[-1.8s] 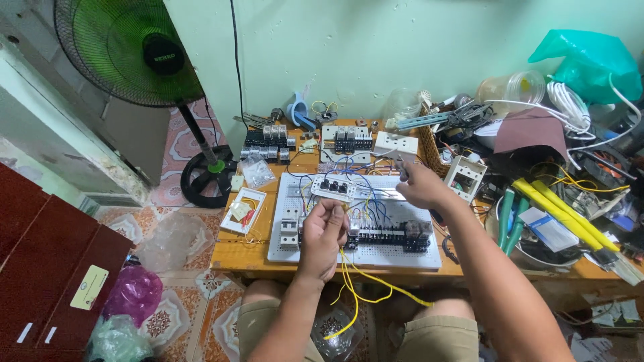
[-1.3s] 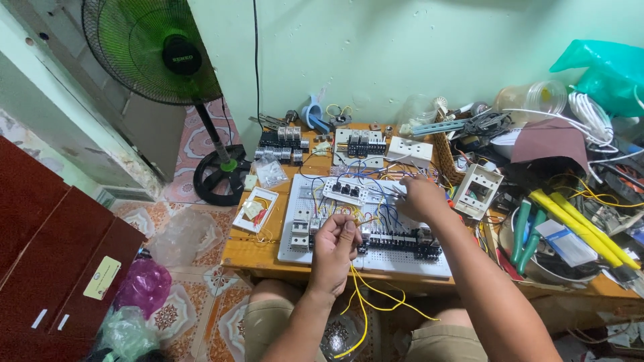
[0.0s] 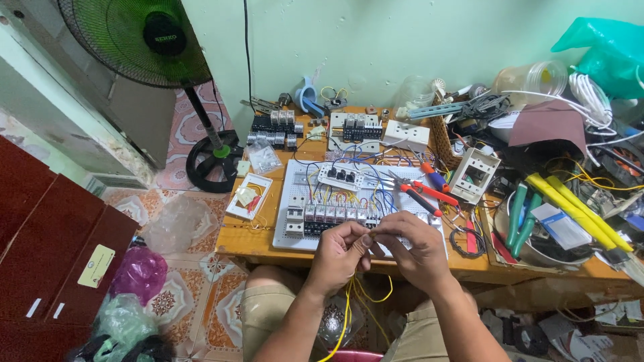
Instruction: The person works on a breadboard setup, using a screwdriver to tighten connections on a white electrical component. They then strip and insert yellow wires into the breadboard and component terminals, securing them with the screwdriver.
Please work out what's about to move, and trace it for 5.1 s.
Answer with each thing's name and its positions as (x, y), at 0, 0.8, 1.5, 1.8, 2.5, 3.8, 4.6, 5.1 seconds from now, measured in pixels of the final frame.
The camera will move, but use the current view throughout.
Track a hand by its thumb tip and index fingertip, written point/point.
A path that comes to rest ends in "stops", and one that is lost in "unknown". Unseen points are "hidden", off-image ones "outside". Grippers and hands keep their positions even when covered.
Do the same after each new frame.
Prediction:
red-handled wire stripper: (417, 191) (417, 191) (417, 191) (417, 191) (417, 191) (417, 191) (417, 185) (420, 173)
bunch of yellow wires: (353, 285) (341, 255) (343, 241) (338, 238) (328, 240) (368, 302) (357, 248) (355, 237)
left hand: (373, 238)/(374, 241) (317, 212)/(323, 212) (295, 200)/(302, 199) (282, 195)/(280, 193) (240, 214)/(243, 210) (371, 283)/(379, 271) (356, 184)/(364, 183) (348, 173)/(355, 170)
right hand: (379, 235)/(375, 230) (346, 263)/(350, 271) (370, 259)/(366, 276) (381, 262)/(375, 277) (393, 253)/(382, 261) (389, 283)/(371, 279) (401, 190)/(411, 166) (415, 188)/(416, 171)

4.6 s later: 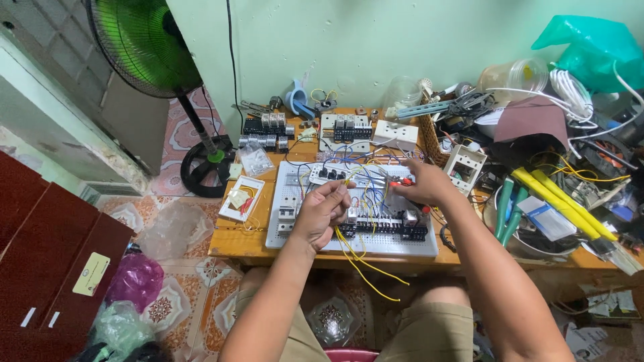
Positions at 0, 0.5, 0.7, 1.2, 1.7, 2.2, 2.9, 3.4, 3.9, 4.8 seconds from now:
red-handled wire stripper: (406, 184) (410, 173) (417, 158) (383, 193) (370, 190) (369, 193) (377, 205) (376, 229) (412, 186) (417, 193)
bunch of yellow wires: (348, 248) (347, 238) (345, 236) (344, 238) (344, 243) (347, 246) (350, 238) (392, 262) (363, 251) (363, 263)
left hand: (345, 185)/(353, 183) (338, 174)/(345, 172) (341, 174)/(348, 172) (343, 176)/(350, 175) (348, 180)/(353, 178) (355, 185)/(359, 185) (347, 184)/(353, 185) (353, 219)/(365, 197) (332, 197)/(339, 200) (339, 213)/(346, 213)
right hand: (392, 190)/(401, 167) (406, 188)/(406, 171) (416, 167)/(412, 140) (385, 202)/(367, 164) (376, 207)/(357, 158) (374, 206)/(361, 176) (369, 217)/(355, 195) (372, 239)/(344, 198) (401, 197)/(391, 157) (370, 196)/(359, 184)

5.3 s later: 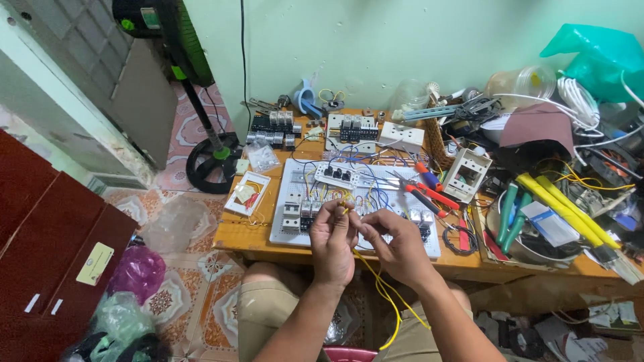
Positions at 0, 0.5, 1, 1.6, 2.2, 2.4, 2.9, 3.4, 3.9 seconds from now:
bunch of yellow wires: (370, 267) (360, 255) (360, 262) (351, 246) (341, 237) (340, 237) (337, 235) (361, 279) (326, 305)
left hand: (341, 207)/(349, 206) (345, 210)/(350, 209) (342, 209)/(348, 209) (320, 192)/(325, 194) (301, 182)/(304, 184) (298, 182)/(298, 181) (303, 186)/(302, 182) (350, 246)/(350, 253) (280, 276)/(274, 276)
right hand: (363, 224)/(358, 225) (366, 254)/(371, 256) (371, 255)/(372, 258) (380, 274)/(380, 286) (373, 274)/(378, 290) (373, 283)/(376, 299) (399, 271)/(393, 264) (356, 294)/(360, 303) (373, 328)/(379, 342)

